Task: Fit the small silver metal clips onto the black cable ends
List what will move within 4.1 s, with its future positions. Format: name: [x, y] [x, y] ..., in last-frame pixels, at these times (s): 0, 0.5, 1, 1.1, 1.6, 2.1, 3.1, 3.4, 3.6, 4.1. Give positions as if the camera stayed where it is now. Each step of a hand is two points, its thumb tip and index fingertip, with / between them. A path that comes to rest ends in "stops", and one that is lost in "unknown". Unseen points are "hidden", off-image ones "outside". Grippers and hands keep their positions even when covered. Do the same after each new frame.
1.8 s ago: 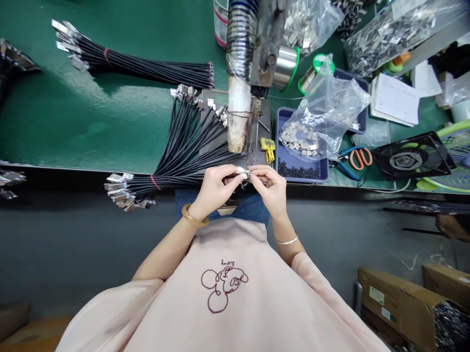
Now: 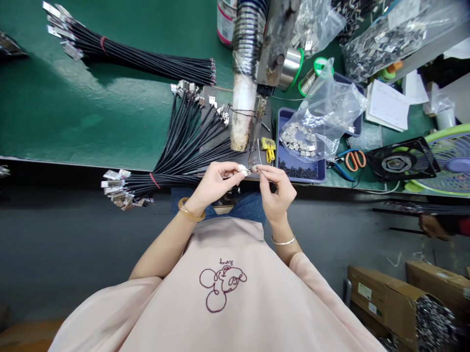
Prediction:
left hand: [252, 175]/[248, 179] [251, 173]/[247, 175] [251, 178]/[247, 182] [250, 178]/[247, 181] [247, 167]/[245, 173] stops
right hand: [262, 177]/[259, 175] [260, 177]/[258, 177] [258, 174]/[258, 175] [261, 175]/[260, 175] [255, 175]/[252, 178] [253, 173]/[249, 176] stops

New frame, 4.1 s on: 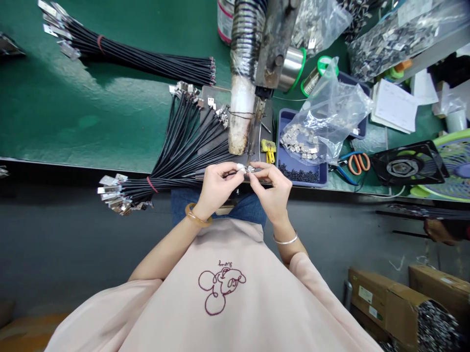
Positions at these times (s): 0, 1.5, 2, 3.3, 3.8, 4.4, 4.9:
small silver metal clip: [250, 170] [249, 170] [248, 172] [247, 170] [247, 172] [246, 178] [245, 181]
left hand: [243, 171]/[245, 178] [243, 173]/[244, 179] [245, 176]/[245, 176] [245, 172]/[245, 174] [245, 175]/[244, 177] [242, 182]/[238, 196] [240, 186]/[242, 191]
right hand: [251, 174]/[251, 179] [253, 176]/[252, 182] [251, 176]/[252, 181] [250, 174]/[248, 178] [253, 177]/[252, 182] [252, 178]/[252, 180] [245, 183]/[244, 186]

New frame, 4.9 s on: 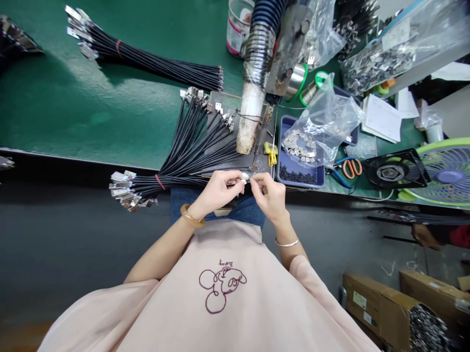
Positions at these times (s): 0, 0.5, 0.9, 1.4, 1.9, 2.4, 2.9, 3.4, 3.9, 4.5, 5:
thin silver solder wire: hidden hidden hidden [274, 140] [271, 143] [280, 164] [267, 145] [267, 147] [266, 149] [277, 145] [281, 137]
left hand: [245, 184]/[247, 189] [254, 182]/[251, 187] [249, 180]/[247, 180] [249, 180]/[244, 182] [251, 181]/[251, 179] [250, 173]/[247, 179] [250, 170]/[248, 176] [250, 170]/[247, 176] [249, 175]/[248, 181] [181, 182]/[180, 169] [186, 157]/[174, 147]
right hand: [250, 181]/[249, 184] [289, 168]/[288, 168] [293, 164]/[293, 166] [257, 174]/[258, 174] [268, 175]/[262, 175] [289, 182]/[286, 172] [257, 173]/[259, 177] [256, 173]/[256, 177] [262, 170]/[262, 173] [275, 177]/[276, 178] [255, 173]/[258, 179]

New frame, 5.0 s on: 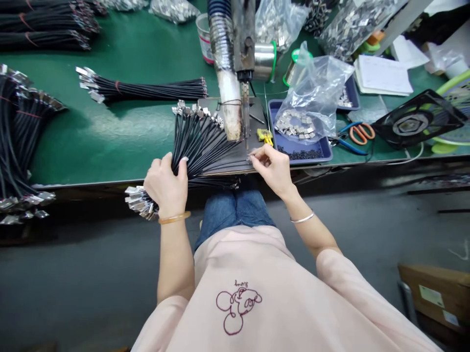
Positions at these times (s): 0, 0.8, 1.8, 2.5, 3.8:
fanned bundle of black cables with red band: [185, 164] [176, 150] [179, 157] stops
thin silver solder wire: [267, 115] [269, 100] [269, 100] [269, 100] hidden
left hand: [185, 160]/[174, 154] [187, 139]/[172, 132] [231, 158]/[235, 159] [242, 161]/[242, 166] [245, 167]/[246, 172]
right hand: [252, 158]/[256, 164] [252, 179]/[253, 185] [297, 133]/[300, 139] [307, 134]/[305, 138] [251, 167]/[246, 165]

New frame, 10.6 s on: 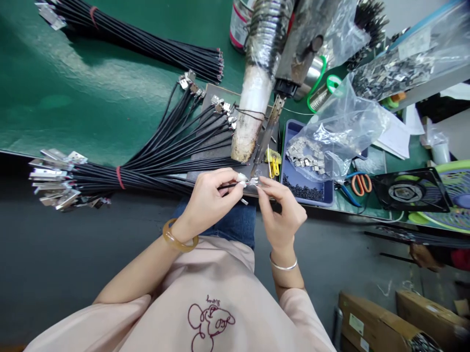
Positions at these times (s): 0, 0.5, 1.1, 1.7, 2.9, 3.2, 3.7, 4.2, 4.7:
small silver metal clip: [253, 181] [254, 178] [251, 186] [249, 191] [248, 184] [249, 188] [248, 188] [250, 190] [253, 187]
thin silver solder wire: hidden hidden hidden hidden [279, 145] [268, 153] [268, 153] [275, 150] [279, 165]
right hand: [262, 191]/[260, 190] [256, 189]/[255, 194] [257, 188]/[257, 191] [252, 197]/[254, 194] [281, 187]/[283, 190] [256, 188]/[255, 187] [254, 189]/[253, 188] [259, 185]/[257, 181] [288, 192]/[290, 182]

